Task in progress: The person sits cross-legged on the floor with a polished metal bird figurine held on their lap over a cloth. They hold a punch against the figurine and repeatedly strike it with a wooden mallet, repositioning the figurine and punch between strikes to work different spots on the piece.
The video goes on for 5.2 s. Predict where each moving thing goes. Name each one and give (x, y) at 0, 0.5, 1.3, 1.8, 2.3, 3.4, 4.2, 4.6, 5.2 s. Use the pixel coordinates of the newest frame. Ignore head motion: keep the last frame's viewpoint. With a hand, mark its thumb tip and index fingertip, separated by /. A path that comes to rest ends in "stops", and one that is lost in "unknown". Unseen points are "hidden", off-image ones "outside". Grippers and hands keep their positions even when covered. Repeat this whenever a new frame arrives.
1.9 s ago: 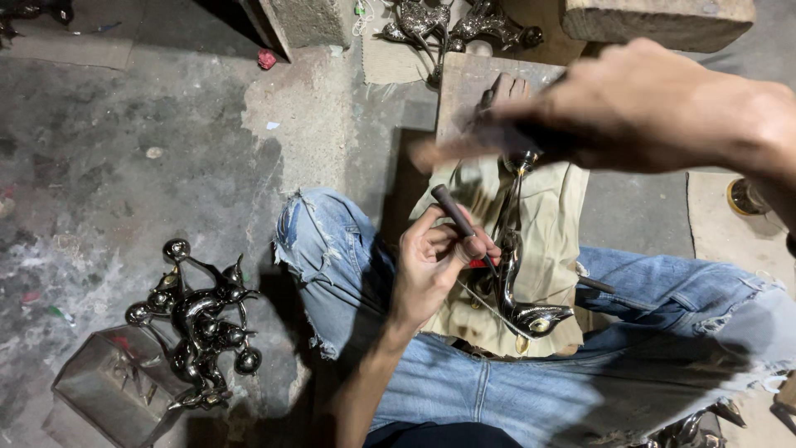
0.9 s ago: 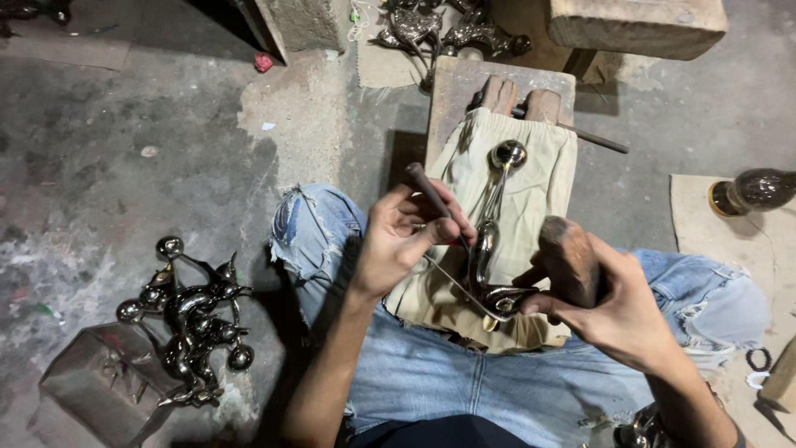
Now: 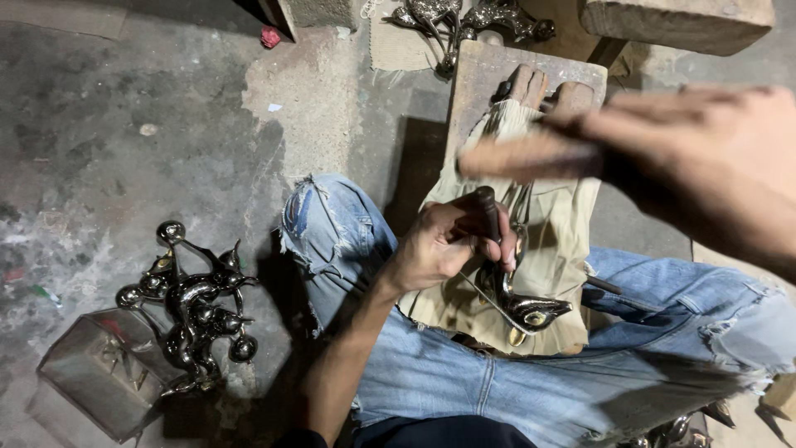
wooden mallet stick: (572, 159) (574, 113) (546, 160) (776, 134) (781, 184) (793, 171) (551, 168) (614, 153) (677, 191)
metal punch with red band: (494, 227) (480, 226) (480, 228) (532, 234) (548, 248) (507, 261) (493, 238) (516, 242) (537, 247)
left hand: (490, 245)/(499, 245) (492, 243)/(491, 242) (496, 245)/(493, 234) (521, 246)/(538, 237) (522, 248)/(556, 248) (506, 262)/(520, 270) (507, 257)/(503, 254) (521, 262)/(524, 252) (518, 258)/(536, 240)
right hand: (594, 167)/(567, 103) (581, 142)/(538, 84) (577, 157)/(527, 102) (631, 202)/(618, 116) (693, 254)/(687, 184) (681, 210)/(662, 170) (593, 166)/(537, 125) (614, 195)/(582, 99) (649, 222)/(628, 147)

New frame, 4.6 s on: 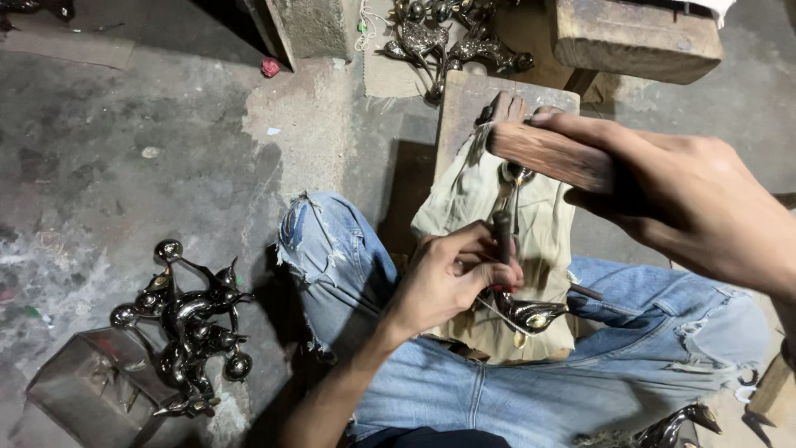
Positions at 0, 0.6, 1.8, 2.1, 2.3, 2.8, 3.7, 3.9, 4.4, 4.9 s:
wooden mallet stick: (585, 165) (643, 200) (678, 202) (582, 148) (540, 181) (487, 146) (598, 300) (556, 297) (654, 289) (651, 226)
metal punch with red band: (502, 249) (522, 253) (477, 249) (472, 245) (473, 248) (464, 248) (446, 228) (459, 222) (492, 195) (506, 191)
polished metal bird figurine: (511, 261) (511, 261) (511, 261) (511, 261) (511, 261) (511, 261) (509, 259) (499, 256) stops
left hand: (508, 267)/(511, 258) (506, 264)/(521, 247) (490, 268)/(490, 261) (486, 260)/(486, 256) (486, 261)/(484, 255) (483, 259)/(476, 248) (462, 240)/(450, 225) (477, 233)/(465, 216) (510, 213)/(496, 192) (492, 209)/(515, 177)
right hand: (587, 203)/(555, 119) (622, 228)/(598, 161) (632, 228)/(664, 149) (579, 175)/(565, 112) (542, 173)/(508, 122) (500, 159)/(479, 133) (558, 330)/(566, 281) (531, 314)/(535, 274) (606, 297)/(624, 282) (618, 263)/(648, 251)

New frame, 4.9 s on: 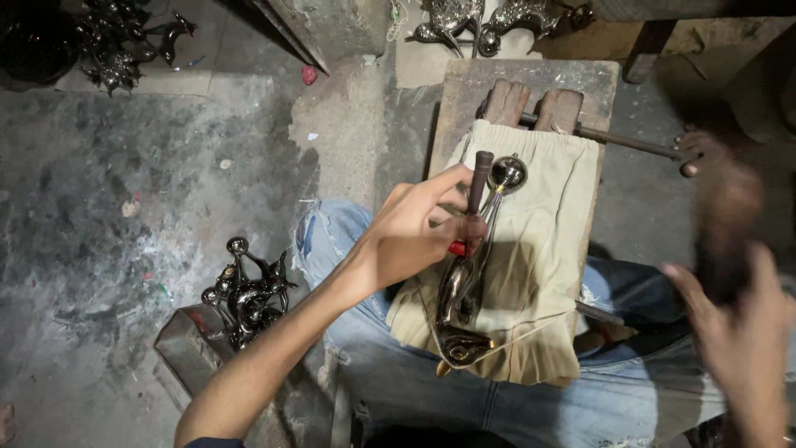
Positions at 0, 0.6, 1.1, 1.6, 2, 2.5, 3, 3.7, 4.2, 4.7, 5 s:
wooden mallet stick: (725, 230) (565, 144) (606, 79) (601, 182) (602, 195) (613, 209) (665, 213) (667, 208) (594, 145) (546, 109) (541, 99)
metal punch with red band: (473, 205) (477, 204) (482, 204) (499, 208) (504, 209) (510, 215) (520, 229) (487, 199) (478, 200) (471, 201) (458, 203)
left hand: (454, 226)/(485, 189) (485, 223)/(484, 190) (495, 224)/(489, 192) (496, 231)/(504, 187) (499, 229)/(512, 193) (503, 238)/(514, 200) (508, 247)/(532, 214) (489, 222)/(500, 198) (483, 214)/(485, 203) (480, 214)/(483, 201) (471, 218)/(468, 195)
right hand: (670, 277)/(719, 264) (568, 170)/(560, 88) (607, 162)/(591, 90) (604, 211)/(610, 143) (603, 227)/(611, 162) (609, 242)/(621, 172) (612, 259)/(647, 193) (619, 245)/(651, 222) (582, 178)/(592, 127) (566, 156)/(533, 97) (563, 138)/(525, 69)

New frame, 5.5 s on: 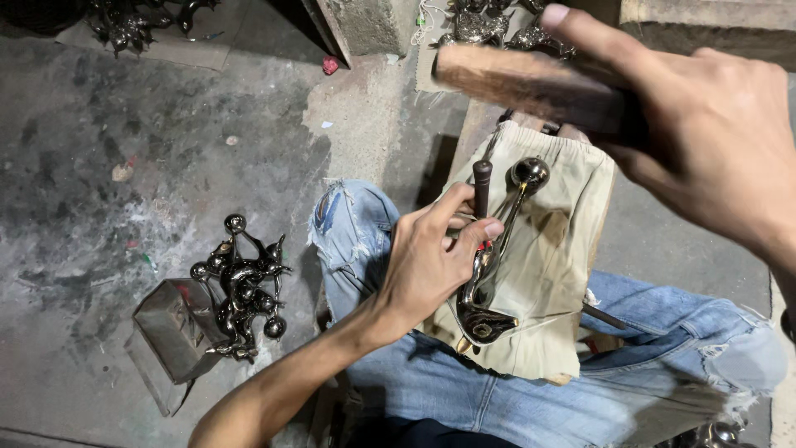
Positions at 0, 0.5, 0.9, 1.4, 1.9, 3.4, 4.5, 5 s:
wooden mallet stick: (560, 97) (598, 88) (639, 88) (635, 135) (648, 204) (642, 121) (582, 130) (618, 169)
metal punch with red band: (481, 209) (483, 212) (494, 209) (518, 204) (536, 218) (505, 198) (478, 213) (506, 210)
left hand: (493, 220)/(482, 201) (482, 224)/(482, 205) (483, 221)/(499, 195) (512, 224)/(522, 185) (522, 237)/(541, 197) (509, 215)/(516, 199) (477, 227)/(475, 206) (485, 227)/(503, 197)
right hand: (585, 147)/(557, 39) (593, 145)/(609, 22) (625, 168)/(611, 82) (621, 207)/(620, 138) (626, 240)/(644, 173) (606, 184)/(621, 134) (605, 162)/(565, 104) (633, 192)/(619, 126)

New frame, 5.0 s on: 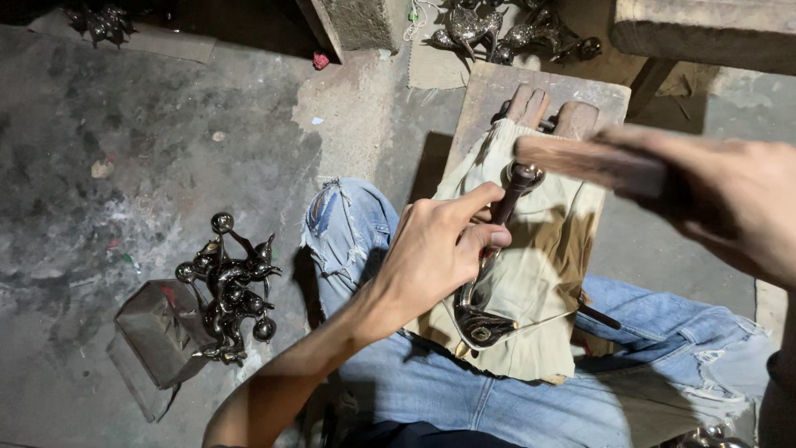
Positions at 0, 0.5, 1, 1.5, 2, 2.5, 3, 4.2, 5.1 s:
wooden mallet stick: (616, 169) (676, 136) (650, 231) (622, 246) (667, 171) (617, 84) (554, 146) (645, 189) (681, 225)
metal punch with red band: (504, 210) (516, 211) (532, 223) (539, 238) (494, 205) (488, 205) (464, 212) (503, 225) (529, 234)
left hand: (483, 228)/(501, 197) (493, 222)/(518, 194) (515, 244)/(538, 206) (519, 257)/(548, 218) (498, 226)/(501, 211) (486, 220)/(500, 201) (473, 225)/(471, 215) (483, 242)/(499, 217) (490, 242)/(535, 218)
right hand: (631, 192)/(617, 125) (629, 214)/(639, 148) (630, 264)/(640, 202) (605, 276)/(635, 237) (605, 216)/(624, 167) (588, 158)/(583, 94) (582, 155)/(553, 90) (641, 219)/(649, 143) (627, 264)/(658, 221)

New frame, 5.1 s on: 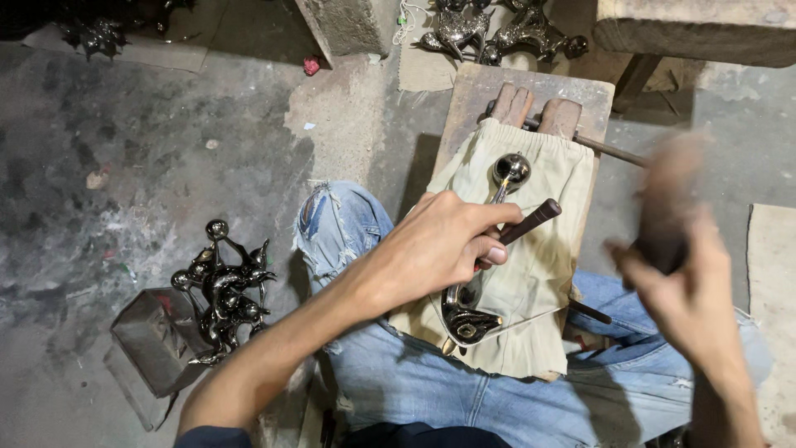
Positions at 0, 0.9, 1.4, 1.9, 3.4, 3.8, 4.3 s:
wooden mallet stick: (668, 218) (672, 211) (598, 145) (511, 148) (649, 218) (698, 221) (617, 275)
metal punch with red band: (515, 231) (459, 211) (471, 212) (452, 229) (497, 244) (516, 251) (521, 259)
left hand: (477, 240)/(521, 215) (468, 233)/(469, 212) (470, 230)/(476, 219) (448, 238)/(457, 226) (473, 258)/(502, 232) (471, 260)/(521, 238) (485, 269)/(520, 242)
right hand: (616, 259)/(646, 215) (610, 246)/(633, 210) (591, 167)/(577, 92) (553, 153)/(509, 87) (627, 233)/(646, 166) (627, 255)/(686, 192) (613, 297)/(633, 262)

